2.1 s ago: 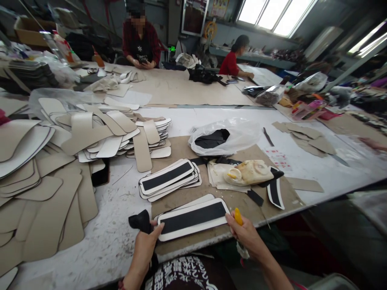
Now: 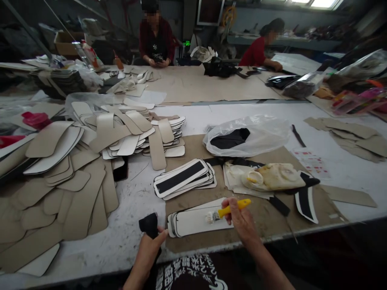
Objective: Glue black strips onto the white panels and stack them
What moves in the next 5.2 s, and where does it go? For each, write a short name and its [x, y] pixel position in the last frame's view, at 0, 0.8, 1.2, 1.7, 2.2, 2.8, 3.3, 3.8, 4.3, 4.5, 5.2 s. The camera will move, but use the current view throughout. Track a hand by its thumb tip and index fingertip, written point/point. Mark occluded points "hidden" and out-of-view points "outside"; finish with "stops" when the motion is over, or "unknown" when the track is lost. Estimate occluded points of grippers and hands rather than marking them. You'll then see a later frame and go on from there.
yellow-handled glue brush: [228, 210] [210, 224] [236, 224] [243, 225] [208, 231] [205, 230] [245, 216] [260, 217] [184, 240] [190, 227] [199, 238]
bunch of black strips: [149, 226] [162, 214] [162, 213] [163, 216] [163, 218] [163, 219] [163, 220] [148, 224] [154, 233] [144, 235] [145, 253]
black fabric strip: hidden hidden hidden hidden hidden hidden hidden hidden hidden [184, 245] [175, 235]
left hand: [167, 229]/[163, 234] [174, 222]/[172, 221] [175, 221]/[173, 223] [177, 223]/[173, 226] [177, 225]/[174, 228] [177, 226]/[175, 227] [178, 225]/[174, 227] [169, 226]/[162, 228] [164, 226]/[168, 224] [156, 226]/[162, 225] [136, 235]/[161, 237]
right hand: [232, 200]/[223, 206] [206, 218]/[206, 222] [232, 220]/[229, 218] [238, 222]/[235, 217] [206, 229]/[202, 228] [203, 224]/[202, 227] [241, 213]/[238, 210] [255, 213]/[251, 212] [174, 260]/[180, 248] [182, 232]/[181, 238] [198, 229]/[194, 234]

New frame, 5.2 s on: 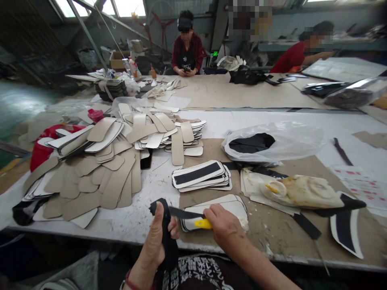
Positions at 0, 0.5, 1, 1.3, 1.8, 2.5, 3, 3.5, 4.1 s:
yellow-handled glue brush: [210, 224] [220, 234] [219, 220] [218, 225] [254, 226] [246, 236] [249, 231] [245, 221] [256, 213]
bunch of black strips: [164, 220] [169, 218] [186, 217] [180, 217] [171, 224] [199, 216] [185, 230] [175, 221] [177, 215]
black fabric strip: [189, 214] [198, 228] [209, 237] [207, 232] [217, 231] [225, 238] [219, 245] [213, 231] [216, 220]
left hand: [159, 204]/[178, 213] [187, 222]/[184, 221] [205, 230]/[201, 228] [199, 224]/[194, 225] [187, 226]/[184, 233] [213, 236]/[212, 212] [198, 249]/[193, 249] [190, 231]/[185, 233] [194, 219]/[188, 223]
right hand: [210, 216]/[206, 219] [216, 222]/[212, 223] [213, 234]/[210, 225] [210, 235]/[216, 236] [245, 229]/[246, 233] [240, 243]/[238, 247] [244, 237]/[246, 242] [237, 225]/[242, 229] [245, 211]/[249, 218]

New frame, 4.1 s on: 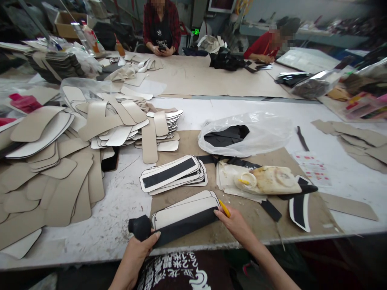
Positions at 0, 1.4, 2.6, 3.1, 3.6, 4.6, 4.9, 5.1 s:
yellow-handled glue brush: [227, 211] [218, 207] [217, 207] [217, 207] [217, 207] [216, 207] [218, 206] [223, 207]
bunch of black strips: [141, 228] [144, 219] stops
black fabric strip: [186, 226] [187, 214] stops
left hand: [160, 230]/[156, 233] [159, 219]/[158, 226] [159, 218]/[158, 227] [159, 218]/[158, 225] [159, 218]/[158, 225] [158, 219]/[153, 229] stops
right hand: [216, 210]/[220, 217] [213, 206]/[217, 209] [214, 206]/[215, 208] [213, 206]/[215, 208] [214, 206]/[216, 208] [212, 206]/[216, 209] [214, 204]/[218, 208] [219, 205]/[220, 209]

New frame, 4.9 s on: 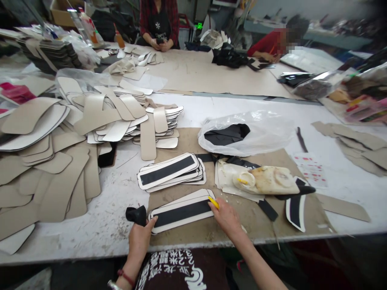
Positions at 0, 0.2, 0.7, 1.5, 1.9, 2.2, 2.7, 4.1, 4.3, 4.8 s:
yellow-handled glue brush: [216, 205] [221, 206] [221, 209] [236, 234] [236, 232] [234, 231] [230, 226] [217, 201] stops
bunch of black strips: [138, 216] [139, 215] [139, 213] [134, 213] [127, 220] [122, 223] [121, 222] [129, 209] stops
white rounded panel: [183, 213] [183, 213] [183, 213] [188, 217] [184, 218] [182, 219] [176, 219] [174, 204] stops
black fabric strip: [183, 213] [184, 213] [182, 213] [186, 218] [182, 219] [179, 220] [175, 221] [174, 202] stops
left hand: [156, 216]/[151, 226] [156, 215]/[151, 225] [156, 215]/[150, 225] [153, 216]/[148, 223] [144, 221]/[146, 216] [141, 224]/[145, 215] [144, 221]/[144, 217] [147, 207]/[149, 208] [147, 208]/[148, 206] [146, 209]/[146, 205]
right hand: [212, 203]/[216, 207] [217, 204]/[219, 208] [215, 206]/[216, 207] [221, 215]/[220, 214] [221, 215]/[221, 214] [220, 215]/[220, 213] [217, 209]/[217, 213] [206, 189]/[211, 198] stops

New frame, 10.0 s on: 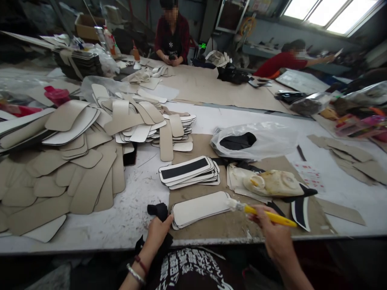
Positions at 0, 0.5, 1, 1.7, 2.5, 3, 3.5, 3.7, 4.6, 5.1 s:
yellow-handled glue brush: [261, 213] [198, 216] [230, 206] [224, 215] [216, 217] [223, 217] [208, 212] [232, 213] [184, 218] [201, 213]
bunch of black strips: [159, 212] [162, 210] [163, 211] [163, 212] [161, 214] [162, 215] [162, 215] [160, 215] [157, 223] [166, 224]
left hand: [172, 215]/[170, 226] [172, 216]/[172, 225] [174, 215]/[172, 228] [175, 216]/[173, 229] [175, 219]/[172, 230] [174, 220]/[172, 231] [174, 220]/[172, 230] [173, 219]/[171, 227] [174, 229]/[175, 239] [180, 237]/[181, 237]
right hand: [247, 209]/[244, 209] [198, 212]/[196, 213] [227, 205]/[225, 203] [221, 214]/[217, 208] [211, 218]/[208, 216] [220, 216]/[216, 212] [206, 211]/[204, 211] [226, 212]/[224, 208] [171, 221]/[178, 227] [191, 212]/[194, 217]

